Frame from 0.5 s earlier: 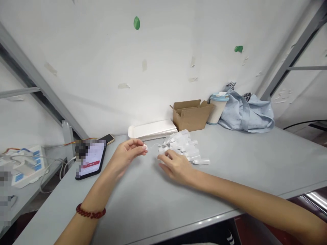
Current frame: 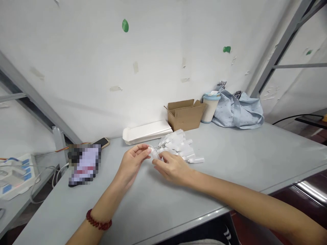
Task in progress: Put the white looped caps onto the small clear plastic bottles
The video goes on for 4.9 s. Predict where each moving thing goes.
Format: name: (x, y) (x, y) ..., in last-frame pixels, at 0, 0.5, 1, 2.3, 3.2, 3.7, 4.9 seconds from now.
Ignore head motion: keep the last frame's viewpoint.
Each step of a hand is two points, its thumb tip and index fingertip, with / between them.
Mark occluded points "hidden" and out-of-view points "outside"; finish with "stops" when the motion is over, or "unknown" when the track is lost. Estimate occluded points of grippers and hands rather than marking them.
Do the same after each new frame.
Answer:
small clear plastic bottle: (155, 155) (158, 154) (157, 157) (168, 163) (160, 160) (160, 160) (167, 145)
white looped cap: (150, 150) (153, 151) (153, 155) (159, 160) (157, 159) (157, 159) (161, 146)
left hand: (151, 149)/(150, 147) (154, 152)/(154, 147) (154, 155)/(154, 151) (162, 162)/(163, 167) (157, 157)/(154, 170) (156, 156)/(151, 170) (152, 151)/(151, 154)
right hand: (158, 164)/(155, 163) (161, 160)/(157, 161) (162, 159)/(156, 162) (161, 151)/(168, 161) (160, 158)/(164, 166) (163, 161)/(159, 158) (169, 142)/(171, 151)

